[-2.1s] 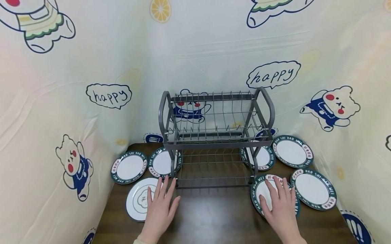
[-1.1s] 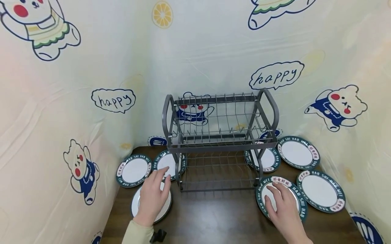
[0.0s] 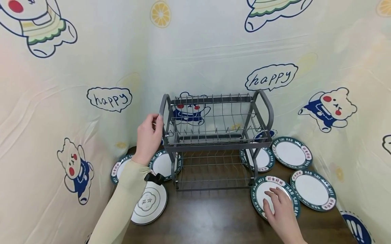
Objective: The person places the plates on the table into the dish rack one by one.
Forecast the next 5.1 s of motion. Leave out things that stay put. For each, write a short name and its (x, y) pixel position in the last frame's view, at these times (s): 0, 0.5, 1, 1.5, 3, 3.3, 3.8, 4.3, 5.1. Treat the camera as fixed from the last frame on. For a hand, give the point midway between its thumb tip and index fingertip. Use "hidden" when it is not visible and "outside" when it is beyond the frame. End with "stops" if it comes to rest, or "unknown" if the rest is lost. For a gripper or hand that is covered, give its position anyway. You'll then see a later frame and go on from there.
white plate with green lettered rim: (275, 199) (275, 199) (275, 199) (275, 199) (276, 201) (277, 201) (279, 202) (286, 197) (297, 186)
left hand: (155, 118) (158, 120) (159, 122) (157, 122) (156, 124) (156, 124) (157, 124) (159, 127) (159, 128)
right hand: (260, 198) (259, 198) (265, 198) (280, 204) (294, 217) (295, 216) (295, 219) (304, 218) (315, 208)

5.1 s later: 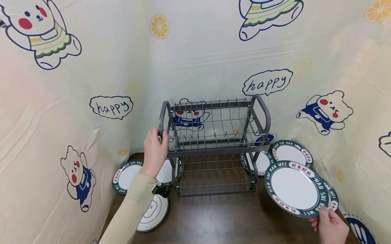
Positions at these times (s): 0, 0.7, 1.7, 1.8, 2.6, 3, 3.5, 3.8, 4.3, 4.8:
white plate with green lettered rim: (296, 188) (304, 177) (314, 148) (315, 147) (307, 124) (301, 114) (292, 102) (287, 99) (278, 98) (271, 98)
right hand: (316, 210) (325, 198) (341, 167) (342, 165) (339, 136) (330, 124) (321, 106) (315, 101) (302, 94) (292, 90)

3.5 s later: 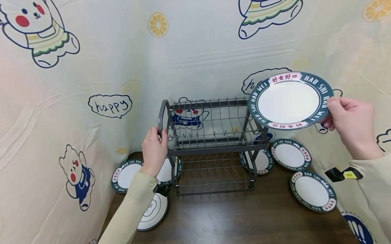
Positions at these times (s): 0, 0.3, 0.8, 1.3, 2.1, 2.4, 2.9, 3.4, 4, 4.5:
white plate with green lettered rim: (291, 100) (286, 97) (277, 97) (271, 97) (263, 98) (259, 102) stops
right hand: (320, 104) (314, 99) (301, 93) (291, 89) (278, 87) (273, 89) (269, 91) (266, 90) (268, 90) (294, 102)

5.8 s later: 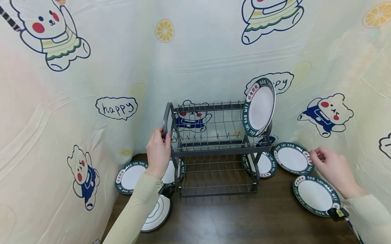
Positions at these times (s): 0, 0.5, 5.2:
right hand: (306, 156) (312, 171) unknown

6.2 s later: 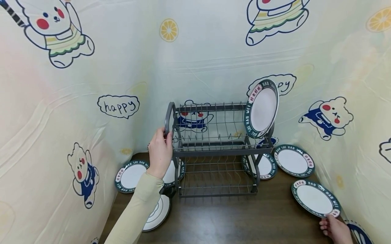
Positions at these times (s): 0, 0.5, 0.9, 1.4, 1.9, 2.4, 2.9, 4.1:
white plate with green lettered rim: (316, 199) (316, 198) (315, 194) (311, 186) (311, 180) (315, 176) hidden (323, 164)
right hand: (319, 219) (320, 218) (321, 213) (320, 205) (323, 198) (329, 194) unknown

